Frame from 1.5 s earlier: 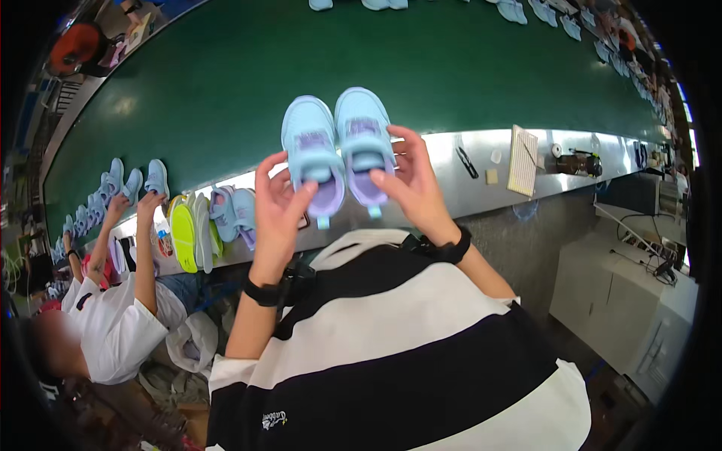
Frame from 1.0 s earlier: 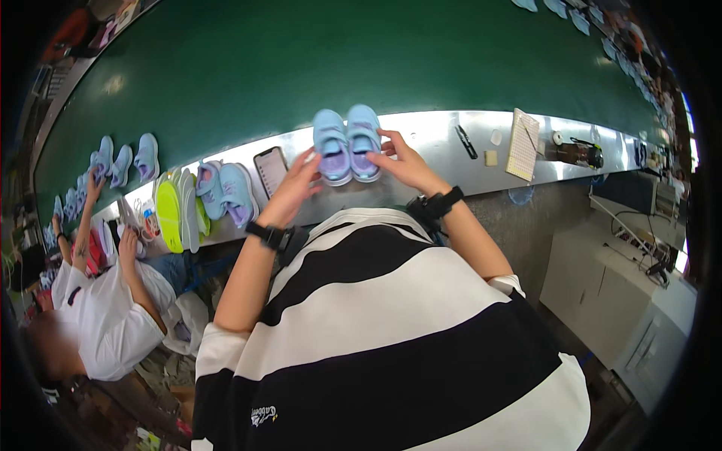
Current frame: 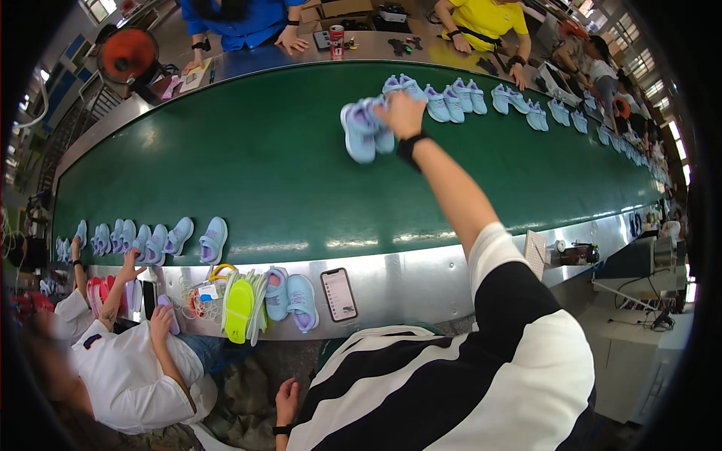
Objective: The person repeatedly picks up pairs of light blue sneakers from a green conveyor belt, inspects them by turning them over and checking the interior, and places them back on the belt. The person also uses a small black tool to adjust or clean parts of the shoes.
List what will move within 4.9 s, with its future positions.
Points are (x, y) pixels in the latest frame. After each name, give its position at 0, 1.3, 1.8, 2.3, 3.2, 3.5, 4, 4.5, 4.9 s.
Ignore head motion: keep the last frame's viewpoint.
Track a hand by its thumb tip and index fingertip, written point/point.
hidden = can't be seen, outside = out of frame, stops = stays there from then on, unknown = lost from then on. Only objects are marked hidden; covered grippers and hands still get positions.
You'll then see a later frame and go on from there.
light blue sneaker: (381, 124) (388, 101) (388, 101) hidden hidden hidden hidden hidden hidden
light blue sneaker: (358, 133) (376, 99) (376, 99) (376, 99) hidden hidden hidden hidden hidden
light blue sneaker: (179, 236) (185, 234) (187, 230) (229, 210) (398, 270) (413, 264) (426, 260) (421, 270) (399, 287)
light blue sneaker: (213, 240) (214, 234) (205, 232) (248, 208) (427, 269) (438, 267) (454, 259) (443, 264) (420, 281)
left hand: (295, 384)/(294, 380) (220, 256)/(214, 251) (207, 254)/(203, 251) (247, 225)/(238, 216) (383, 282)/(375, 266) (387, 281)/(383, 261) (392, 290)/(390, 264) (396, 274)/(380, 258) (374, 303)/(373, 294)
right hand: (376, 108)/(386, 100) (421, 303)/(422, 290) (428, 303)/(430, 289) (411, 310)/(414, 294) (428, 282)/(432, 261) (437, 286)/(434, 258) (448, 285)/(460, 260) (442, 270)/(444, 249) (425, 295)/(425, 279)

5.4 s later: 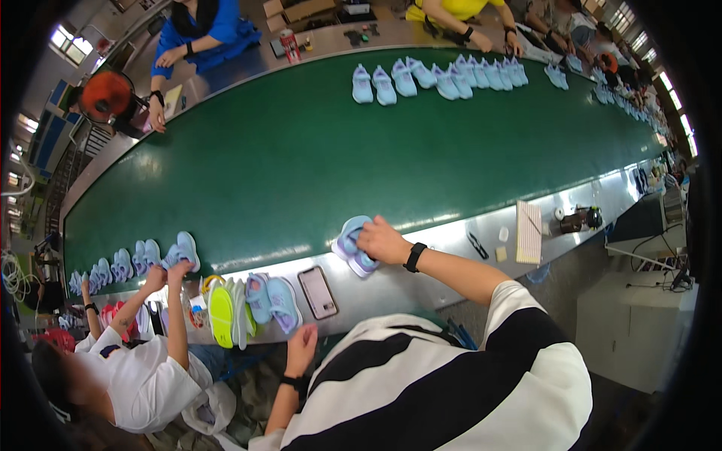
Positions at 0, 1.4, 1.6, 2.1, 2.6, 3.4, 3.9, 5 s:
light blue sneaker: hidden (185, 255) (191, 248) (317, 247) (374, 282) (373, 285) (374, 286) (371, 280)
light blue sneaker: hidden (194, 247) (196, 246) (317, 257) (412, 269) stops
small black thread snips: (477, 245) (477, 245) (477, 245) (477, 245) (477, 245) (437, 250) (385, 265) (420, 272)
left hand: (315, 333)/(315, 329) (202, 259)/(180, 252) (205, 257)/(189, 246) (324, 267)/(315, 245) (362, 299)/(360, 294) (370, 269)/(366, 268) (368, 269)/(366, 270) (365, 291)/(357, 269)
right hand: (366, 249)/(367, 248) (428, 320)/(433, 308) (420, 321)/(424, 310) (385, 280)/(392, 257) (406, 288)/(404, 264) (436, 253)/(442, 251) (382, 271)/(389, 261) (411, 278)/(416, 270)

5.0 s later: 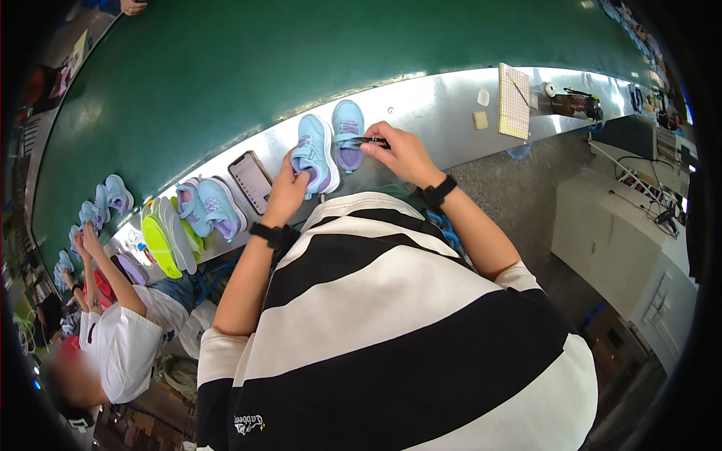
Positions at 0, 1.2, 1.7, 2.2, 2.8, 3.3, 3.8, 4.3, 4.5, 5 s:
light blue sneaker: (315, 156) (310, 166) (311, 166) (312, 165) (301, 155) (313, 147) (281, 118) (269, 118) (287, 123) (317, 151)
light blue sneaker: (349, 135) (349, 135) (349, 135) (349, 135) (349, 135) (356, 135) (351, 80) (314, 89) (330, 110) (343, 136)
small black thread snips: (371, 141) (333, 175) (339, 167) (332, 175) (438, 110) (472, 105) stops
left hand: (307, 171)/(296, 146) (295, 195)/(290, 159) (296, 195)/(291, 159) (298, 192)/(290, 157) (293, 173)/(282, 146) (312, 167)/(295, 148) (268, 146)/(264, 120) (276, 157)/(248, 122) (274, 137)/(265, 119) (305, 181)/(303, 162)
right hand: (362, 149)/(369, 138) (327, 192)/(332, 167) (332, 183)/(338, 158) (325, 189)/(330, 165) (433, 116)/(441, 108) (353, 149)/(365, 124) (356, 119)/(344, 91) (349, 128)/(359, 80) (338, 118)/(357, 88) (355, 168)/(345, 152)

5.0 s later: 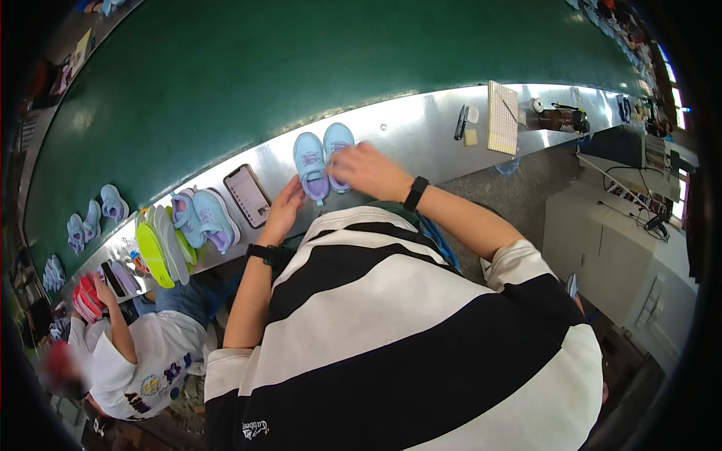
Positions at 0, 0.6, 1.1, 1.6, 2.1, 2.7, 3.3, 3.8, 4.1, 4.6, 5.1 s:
light blue sneaker: (311, 167) outside outside hidden hidden hidden hidden hidden hidden hidden hidden
light blue sneaker: (338, 152) (299, 8) outside hidden hidden hidden hidden hidden hidden hidden hidden
light blue sneaker: (188, 219) (188, 219) (188, 219) (190, 216) (195, 218) (258, 180) (519, 125) (511, 125) stops
light blue sneaker: (215, 219) (215, 219) (215, 219) (211, 214) (214, 196) (299, 159) (544, 139) (531, 136) stops
light blue sneaker: hidden hidden hidden (368, 166) (368, 166) (368, 166) (368, 166) (360, 166) (341, 160) (297, 159) (242, 137)
light blue sneaker: hidden hidden hidden (393, 143) (393, 143) (393, 143) (393, 143) (384, 140) (377, 139) (358, 149) (327, 121)
left hand: (299, 196)/(297, 178) (253, 219)/(253, 205) (246, 230)/(250, 223) (211, 240)/(189, 225) (214, 241)/(197, 226) (209, 225)/(210, 216) (290, 207)/(290, 202) (367, 183)/(353, 188) (329, 180)/(318, 177) (284, 179)/(288, 166) (242, 203)/(212, 166)
right hand: (348, 184)/(339, 168) outside (305, 151)/(300, 137) (227, 253)/(214, 233) (211, 236)/(195, 211) (284, 230)/(307, 173) (510, 139)/(537, 140) (411, 165)/(416, 149) (396, 165)/(397, 141) (372, 173)/(365, 146) (341, 188)/(344, 139)

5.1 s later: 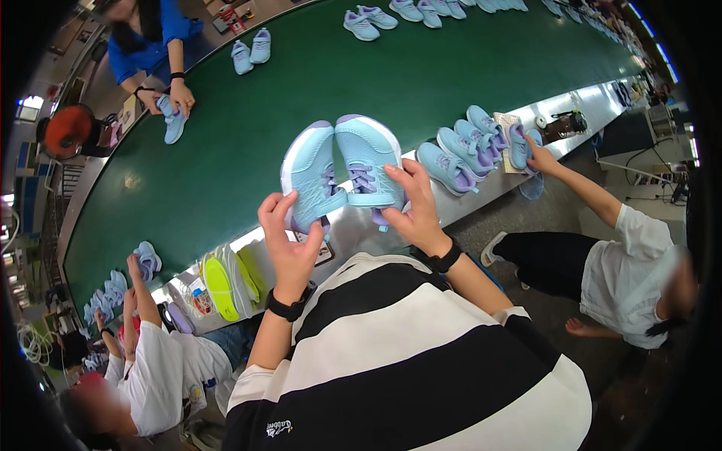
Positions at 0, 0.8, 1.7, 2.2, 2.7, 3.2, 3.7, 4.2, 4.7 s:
light blue sneaker: (311, 176) (325, 195) (353, 145) (364, 20) (364, 20) (364, 20) hidden hidden hidden
light blue sneaker: (370, 165) (365, 184) (354, 173) (343, 34) (343, 34) (343, 34) hidden hidden hidden
light blue sneaker: (447, 168) (447, 168) (447, 168) (447, 168) (442, 168) (377, 197) (362, 202) (335, 167) (340, 189)
light blue sneaker: (464, 151) (464, 151) (464, 151) (464, 151) (457, 149) (407, 185) (400, 197) (387, 155) (379, 180)
left hand: (314, 225)/(292, 195) (311, 203)/(306, 195) (317, 239)/(318, 230) (318, 214)/(320, 207) (344, 229)/(346, 223) (375, 228)/(361, 213) (356, 223)/(347, 206) (335, 215)/(317, 183) (323, 189)/(318, 185)
right hand: (388, 209)/(385, 168) (375, 188)/(383, 167) (360, 160)/(362, 152) (385, 22)/(391, 18) (461, 177)/(469, 163) (403, 222)/(413, 208) (406, 213)/(402, 196) (408, 196)/(411, 157) (385, 179)/(393, 165)

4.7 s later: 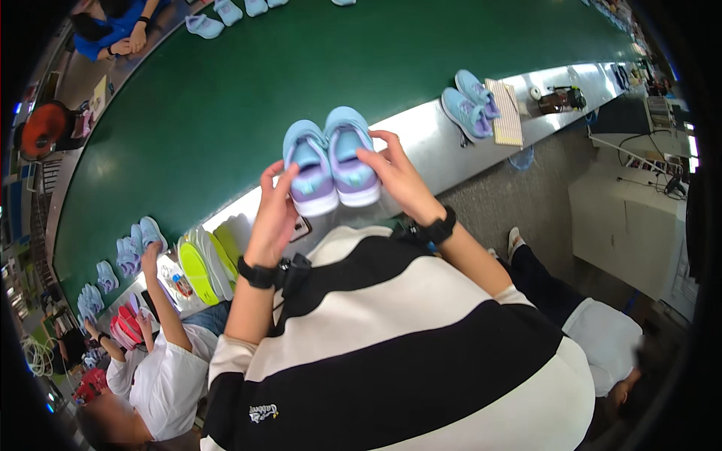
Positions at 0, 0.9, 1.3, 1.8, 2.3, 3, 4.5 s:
light blue sneaker: (309, 167) (346, 157) (298, 79) outside (220, 8) stops
light blue sneaker: (352, 156) (370, 156) (308, 111) (170, 3) (199, 29) stops
light blue sneaker: (466, 114) (463, 115) (443, 105) (364, 155) (360, 163) (339, 132) (333, 124)
light blue sneaker: (477, 94) (473, 91) (466, 90) (389, 131) (393, 145) (391, 132) (399, 121)
left hand: (290, 168)/(287, 161) (354, 197)/(359, 193) (297, 132)/(291, 124) (192, 33)/(189, 34) (369, 202)/(348, 179) (320, 151)/(328, 133) (335, 185)/(282, 124)
right hand: (359, 155)/(370, 135) (479, 122)/(488, 107) (464, 127)/(470, 125) (381, 176)/(390, 171) (397, 168)/(405, 148) (399, 158)/(385, 132) (402, 162)/(424, 106)

